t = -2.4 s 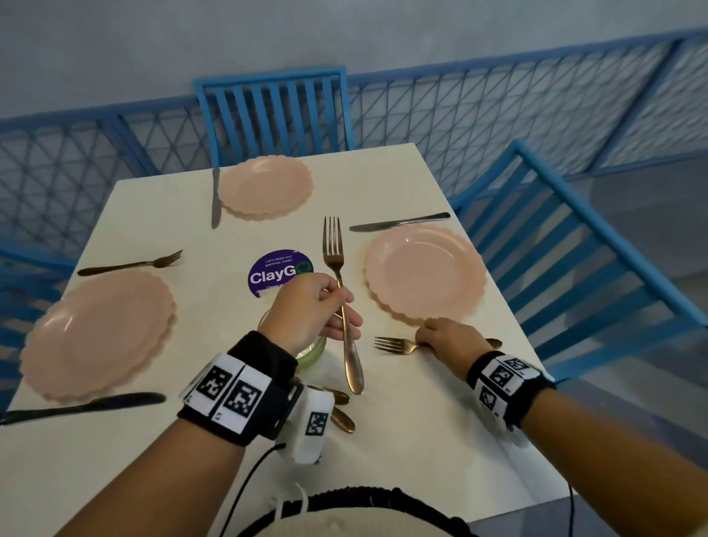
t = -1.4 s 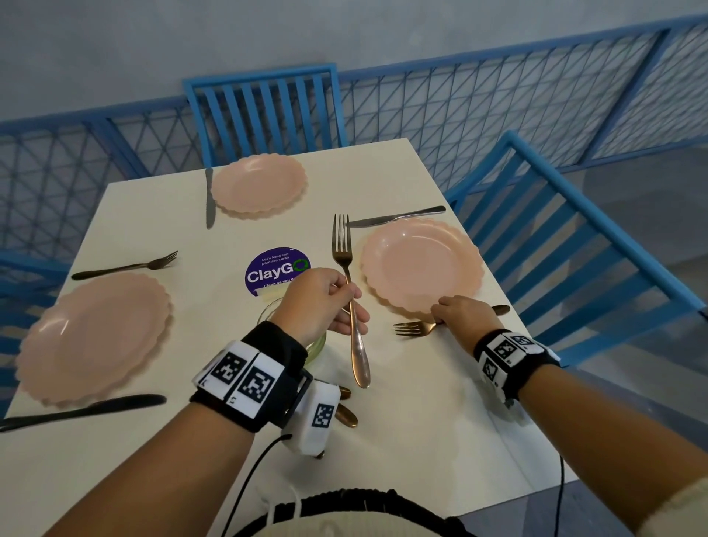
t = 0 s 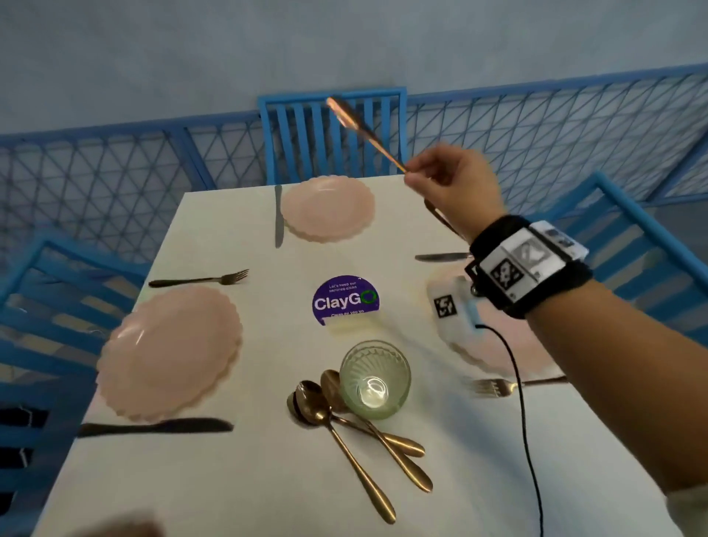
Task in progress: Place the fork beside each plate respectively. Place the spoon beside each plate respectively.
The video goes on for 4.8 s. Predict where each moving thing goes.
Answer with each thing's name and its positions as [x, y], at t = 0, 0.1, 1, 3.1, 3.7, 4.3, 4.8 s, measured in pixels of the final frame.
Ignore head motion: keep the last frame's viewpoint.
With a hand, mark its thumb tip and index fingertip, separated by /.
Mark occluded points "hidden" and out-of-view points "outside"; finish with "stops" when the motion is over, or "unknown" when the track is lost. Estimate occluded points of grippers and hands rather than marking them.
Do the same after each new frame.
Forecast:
copper spoon: [346, 450] [346, 450] [346, 450] [346, 450] [333, 424] [312, 410] [304, 397]
copper spoon: [374, 430] [374, 430] [374, 430] [374, 430] [361, 407] [340, 388] [329, 390]

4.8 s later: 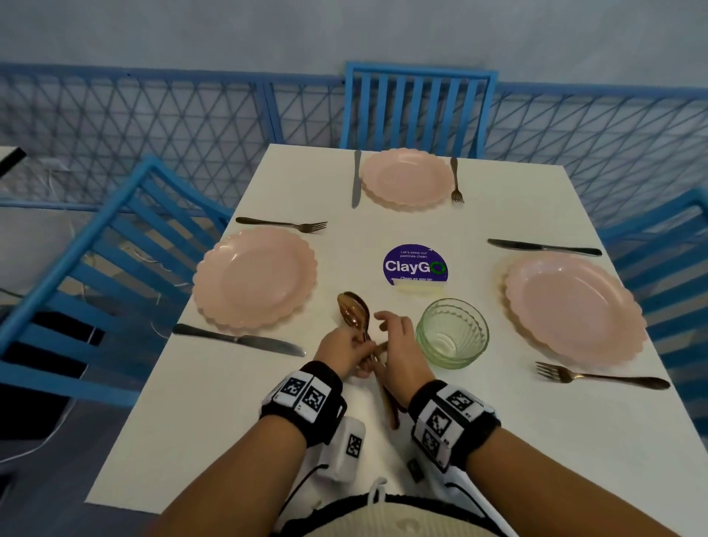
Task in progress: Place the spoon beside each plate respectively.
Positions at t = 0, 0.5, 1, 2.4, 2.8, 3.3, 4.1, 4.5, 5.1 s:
copper spoon: [366, 345] [331, 292] [258, 297] [246, 351] [243, 350] [239, 351] [239, 363] stops
copper spoon: hidden [337, 299] [334, 297] [347, 295] [344, 298] [343, 298] [409, 244] [430, 208] [432, 228]
copper spoon: [373, 352] [347, 304] [345, 291] [359, 291] [356, 293] [354, 294] [445, 264] [544, 207] [529, 232]
table knife: [239, 339] [239, 339] [239, 339] [236, 336] [231, 340] [223, 339] stops
left hand: [373, 345]/[371, 354] [331, 294]/[324, 297] [255, 293]/[259, 290] [233, 350]/[239, 342] [226, 345]/[234, 336] [224, 344]/[234, 333] [431, 228]/[444, 250] [460, 192]/[461, 214] [456, 213]/[452, 227]
right hand: [377, 360]/[373, 317] [325, 310]/[331, 309] [326, 299]/[326, 295] [343, 299]/[342, 292] [340, 302]/[337, 296] [337, 302]/[335, 295] [453, 256]/[435, 265] [560, 210]/[546, 200] [545, 228]/[533, 230]

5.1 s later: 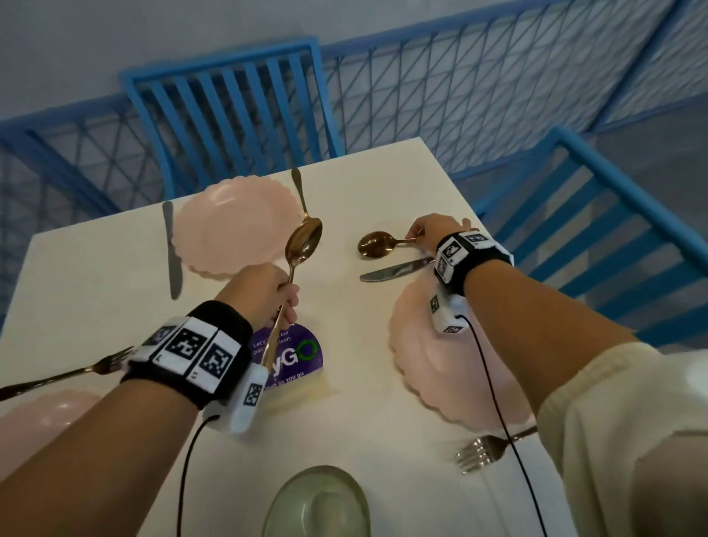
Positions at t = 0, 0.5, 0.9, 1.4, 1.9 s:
copper spoon: [287, 290] [294, 293] [296, 299] [275, 307] hidden
copper spoon: [407, 240] [412, 247] [414, 252] [421, 254] [421, 254]
left hand: [292, 285]/[296, 305] [300, 286]/[303, 305] [303, 292]/[305, 313] [280, 301]/[284, 318] unknown
right hand: [419, 237]/[408, 240] [424, 238]/[417, 238] [426, 246]/[419, 242] [424, 227]/[418, 219] unknown

